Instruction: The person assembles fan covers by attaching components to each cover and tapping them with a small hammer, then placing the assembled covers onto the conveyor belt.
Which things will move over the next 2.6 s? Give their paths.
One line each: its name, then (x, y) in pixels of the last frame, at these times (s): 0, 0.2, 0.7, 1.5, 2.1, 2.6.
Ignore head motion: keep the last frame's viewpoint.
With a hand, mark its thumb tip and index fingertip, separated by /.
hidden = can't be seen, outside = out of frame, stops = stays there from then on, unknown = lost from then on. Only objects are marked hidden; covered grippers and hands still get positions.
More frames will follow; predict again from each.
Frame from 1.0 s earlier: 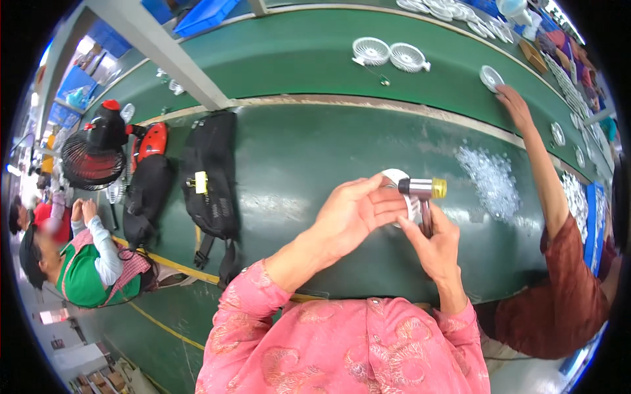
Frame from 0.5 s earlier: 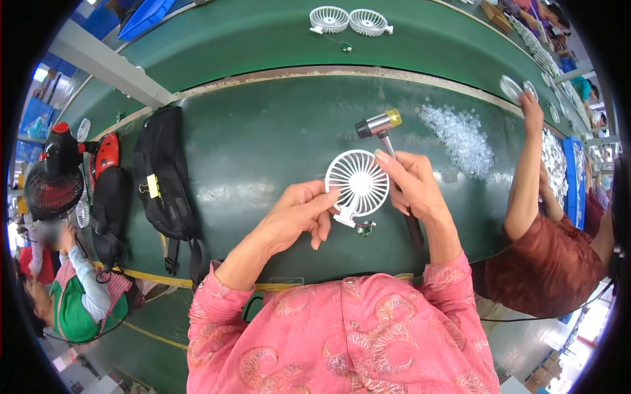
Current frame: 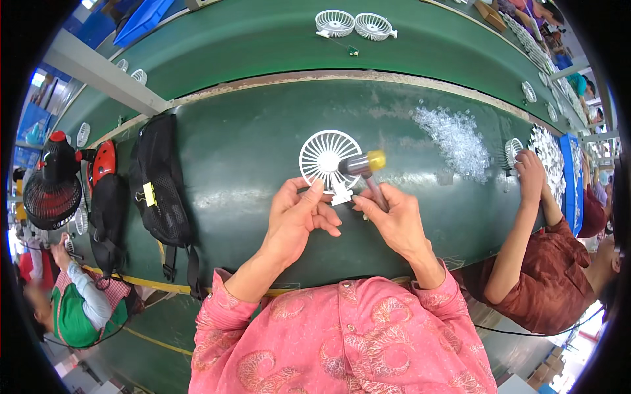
white round fan cover: (330, 162) (336, 164) (343, 164) (330, 165) (352, 173) (351, 171)
small hammer with yellow tip: (365, 167) (343, 195) (342, 209) (333, 233) (327, 246) (346, 218)
left hand: (315, 179)/(321, 183) (321, 182)/(323, 185) (324, 188)/(335, 182) (339, 207)/(333, 180) (344, 220)/(305, 167) (331, 207)/(299, 162)
right hand: (357, 203)/(361, 200) (350, 221)/(352, 222) (359, 234)/(352, 212) (350, 243)/(349, 211) (355, 245)/(352, 201) (359, 229)/(361, 203)

